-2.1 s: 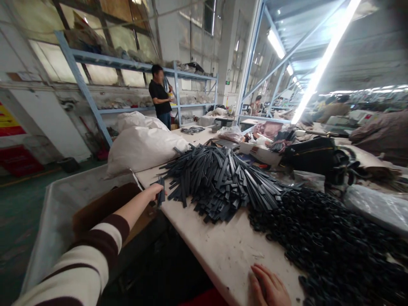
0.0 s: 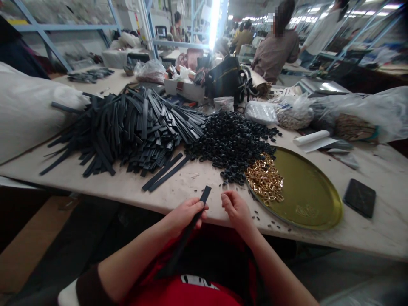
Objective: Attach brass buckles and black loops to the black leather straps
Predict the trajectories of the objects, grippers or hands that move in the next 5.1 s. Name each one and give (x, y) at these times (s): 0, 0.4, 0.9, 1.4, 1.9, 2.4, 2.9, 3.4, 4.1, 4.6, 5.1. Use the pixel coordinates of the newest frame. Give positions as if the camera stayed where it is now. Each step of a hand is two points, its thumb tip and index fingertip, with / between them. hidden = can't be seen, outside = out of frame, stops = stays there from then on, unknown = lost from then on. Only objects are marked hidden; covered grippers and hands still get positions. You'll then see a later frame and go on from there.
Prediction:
black leather strap: (189, 231) (189, 210) (208, 201) (209, 210) (208, 195) (212, 196) (207, 201) (202, 206) (195, 191) (205, 212) (201, 222)
brass buckle: hidden hidden hidden hidden hidden hidden (216, 207) (209, 207) (208, 199) (211, 205) (204, 220)
small black loop: hidden (224, 182) (217, 194) (212, 208) hidden hidden hidden hidden hidden hidden hidden
left hand: (207, 204)/(209, 209) (201, 196)/(204, 203) (208, 203)/(210, 210) (208, 213)/(210, 222) (209, 198)/(209, 204) (211, 198)/(210, 207) (216, 207)/(215, 208) (208, 210)/(210, 206) (198, 198)/(201, 201) (204, 215)/(205, 223) (203, 226)/(203, 229)
right hand: (223, 194)/(222, 197) (224, 184)/(224, 185) (220, 192)/(219, 195) (217, 205)/(215, 199) (228, 196)/(227, 191) (255, 181)/(259, 185) (219, 205)/(218, 209) (213, 208)/(208, 204) (210, 200)/(210, 195) (211, 206)/(211, 207) (207, 219)/(207, 219)

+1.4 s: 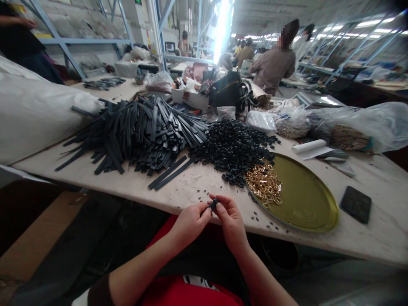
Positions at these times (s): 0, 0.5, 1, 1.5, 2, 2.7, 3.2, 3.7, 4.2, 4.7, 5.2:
black leather strap: (211, 207) (210, 194) (214, 195) (210, 198) (205, 202) (199, 189) (207, 209) (204, 216) (211, 211) stops
brass buckle: hidden hidden hidden (217, 202) (211, 203) (210, 197) (213, 203) (206, 215) (205, 213) (204, 210) hidden
left hand: (210, 209)/(211, 218) (211, 196)/(211, 202) (213, 196)/(212, 205) (218, 203)/(216, 204) (210, 206)/(212, 204) (201, 195)/(204, 199) (206, 211)/(207, 219) (205, 220)/(206, 224) (207, 218)/(205, 223) (205, 213)/(201, 221) (210, 214)/(208, 210)
right hand: (218, 202)/(217, 197) (229, 195)/(228, 191) (254, 183)/(257, 187) (221, 201)/(219, 205) (215, 204)/(210, 201) (212, 198)/(212, 194) (213, 203)/(213, 205) (209, 214)/(209, 214) (208, 215)/(209, 213) (208, 213)/(209, 214) (215, 212)/(210, 219)

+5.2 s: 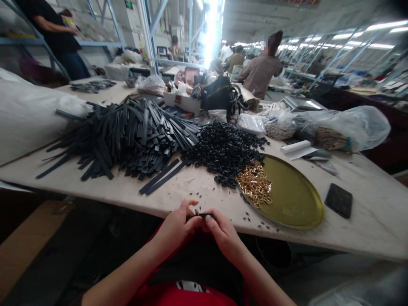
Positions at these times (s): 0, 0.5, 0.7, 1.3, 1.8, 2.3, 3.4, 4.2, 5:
black leather strap: (201, 216) (201, 202) (202, 196) (205, 198) (203, 208) (196, 215) (201, 220) (201, 227) (202, 214)
brass buckle: hidden hidden hidden hidden (195, 206) (203, 210) (211, 218) hidden (212, 219)
small black loop: hidden (223, 183) (220, 187) (212, 195) (205, 209) (201, 219) hidden hidden (207, 214)
left hand: (201, 218)/(200, 214) (200, 202)/(200, 210) (202, 196)/(201, 204) (206, 198)/(206, 205) (200, 212)/(202, 204) (198, 213)/(195, 213) (200, 222)/(205, 215) (198, 231)/(196, 241) (198, 213)/(199, 222)
right hand: (207, 215)/(202, 223) (223, 184)/(222, 183) (222, 187)/(219, 185) (212, 190)/(214, 193) (212, 201)/(205, 206) (201, 215)/(201, 216) (204, 218)/(202, 218) (203, 230)/(196, 225) (204, 217)/(197, 209)

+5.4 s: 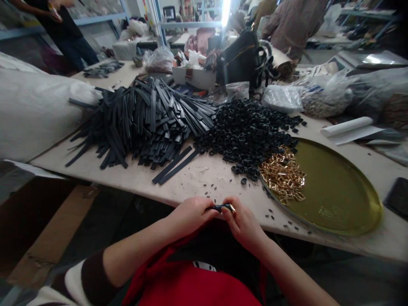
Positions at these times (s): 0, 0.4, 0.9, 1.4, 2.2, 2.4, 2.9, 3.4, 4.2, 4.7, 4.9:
black leather strap: (217, 208) (207, 196) (199, 191) stops
black leather strap: (178, 167) (178, 167) (211, 177) (211, 202) (202, 212) (202, 209) (211, 208) (221, 213) (228, 205) (224, 199) (231, 192)
brass buckle: (232, 208) (228, 200) (224, 190) stops
small black loop: (227, 207) (223, 198) (220, 188) stops
small black loop: hidden hidden hidden hidden (252, 177) (255, 177) (241, 184) (231, 207) hidden hidden hidden
left hand: (216, 211)/(213, 217) (208, 189)/(203, 192) (197, 176)/(197, 177) (209, 203)/(212, 200) (209, 195)/(215, 191) (210, 193)/(215, 190) (215, 201)/(220, 202) (217, 221)/(219, 228) (225, 206)/(225, 200) (225, 200)/(221, 212) (233, 201)/(230, 207)
right hand: (223, 208)/(222, 207) (216, 190)/(216, 193) (229, 180)/(224, 177) (216, 237)/(218, 222) (254, 181)/(252, 178) (257, 178)/(253, 175) (239, 185)/(237, 180) (235, 209)/(233, 202) (232, 208)/(234, 192) (276, 183)/(276, 188) (260, 190)/(258, 195)

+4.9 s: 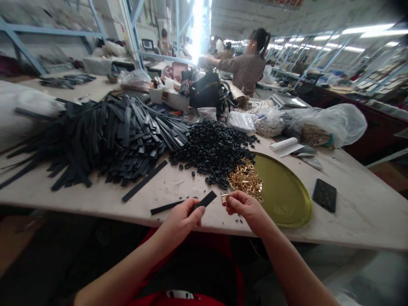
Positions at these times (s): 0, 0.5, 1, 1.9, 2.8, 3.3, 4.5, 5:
black leather strap: (204, 202) (192, 218) (191, 226) (195, 219) (192, 240) (181, 200) hidden hidden
brass buckle: (224, 200) (199, 227) (198, 218) (187, 222) (185, 237) hidden hidden hidden
left hand: (204, 209)/(203, 216) (197, 227)/(198, 229) (187, 232)/(191, 240) (192, 225)/(189, 233) (189, 242)/(182, 249) (180, 202)/(182, 206) unknown
right hand: (227, 197)/(227, 202) (193, 239)/(194, 219) (197, 219)/(199, 216) (192, 225)/(191, 222) (191, 240)/(195, 240) (194, 178)/(195, 183) unknown

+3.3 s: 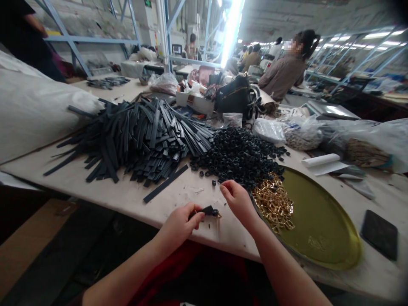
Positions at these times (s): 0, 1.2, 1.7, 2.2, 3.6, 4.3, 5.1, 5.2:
black leather strap: (204, 212) hidden hidden (210, 233) (194, 207) (192, 203) stops
black leather strap: (166, 184) (166, 184) (166, 184) (166, 184) (166, 184) (206, 233) (185, 259) (186, 255)

